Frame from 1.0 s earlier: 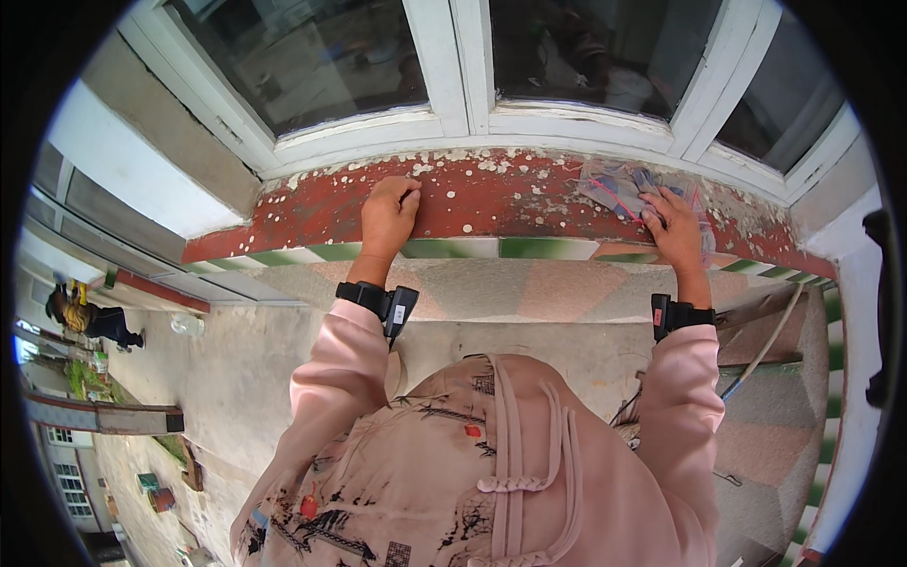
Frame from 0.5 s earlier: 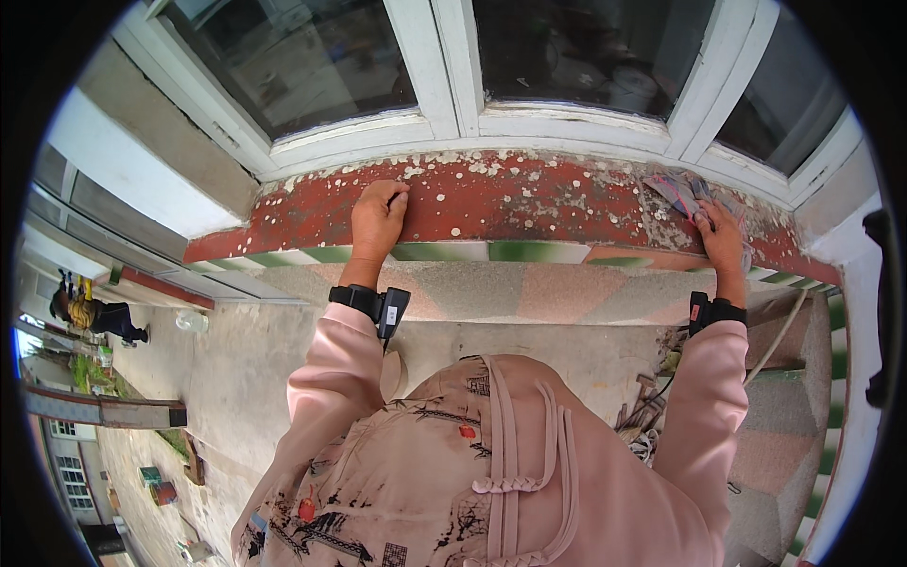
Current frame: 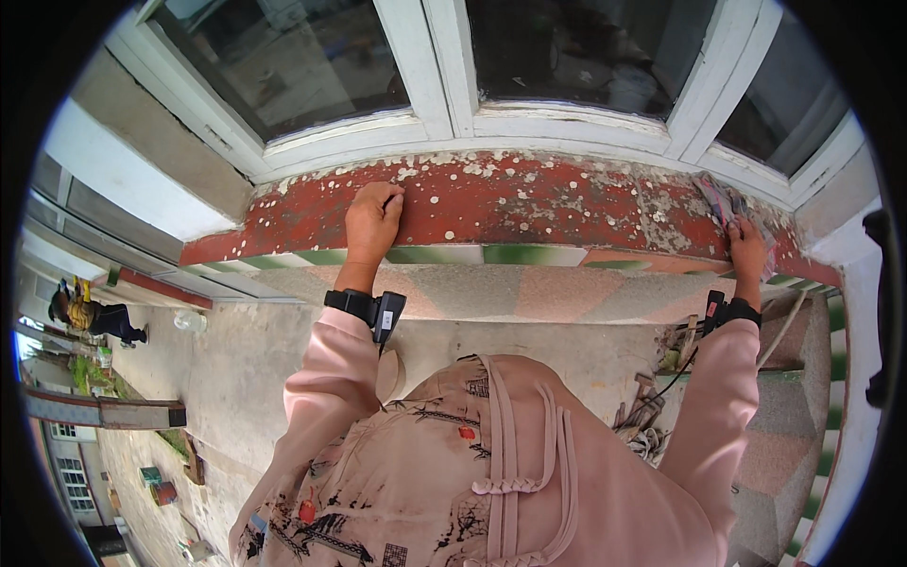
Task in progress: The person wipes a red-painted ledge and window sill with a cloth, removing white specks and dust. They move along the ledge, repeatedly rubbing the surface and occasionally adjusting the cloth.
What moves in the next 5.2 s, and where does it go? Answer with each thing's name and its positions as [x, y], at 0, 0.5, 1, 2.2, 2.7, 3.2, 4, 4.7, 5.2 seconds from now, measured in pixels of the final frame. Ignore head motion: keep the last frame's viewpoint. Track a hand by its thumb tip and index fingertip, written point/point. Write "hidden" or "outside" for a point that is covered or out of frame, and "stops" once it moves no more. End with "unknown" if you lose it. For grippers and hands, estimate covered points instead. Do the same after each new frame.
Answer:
grey cloth with pink trim: [735, 220] [676, 214] [541, 201] [430, 203] [330, 208] [302, 206] [295, 209] [277, 237] [234, 245]
left hand: [398, 196]/[398, 192] [401, 192]/[401, 191] [402, 192]/[403, 192] [482, 231]/[470, 195] [365, 219]/[355, 201] [328, 210]/[324, 198] [321, 201]/[319, 192] [295, 255]/[291, 238] [249, 259]/[240, 243]
right hand: [732, 224]/[736, 214] [668, 220]/[674, 204] [516, 217]/[524, 192] [572, 184]/[571, 175] [587, 182]/[584, 173] [512, 181]/[511, 170] [496, 177]/[496, 166] [469, 185]/[473, 176] [485, 187]/[488, 177]

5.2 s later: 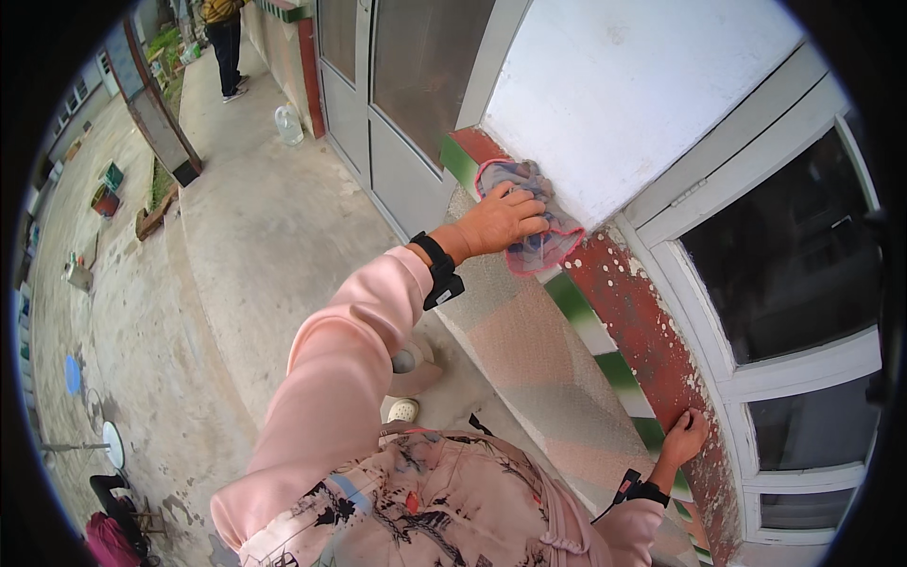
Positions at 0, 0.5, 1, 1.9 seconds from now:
grey cloth with pink trim: [529, 214] [484, 164] [469, 160] [586, 299]
left hand: [519, 238]/[544, 227] [475, 185]/[498, 167] [470, 170]/[489, 162] [593, 331]/[605, 326]

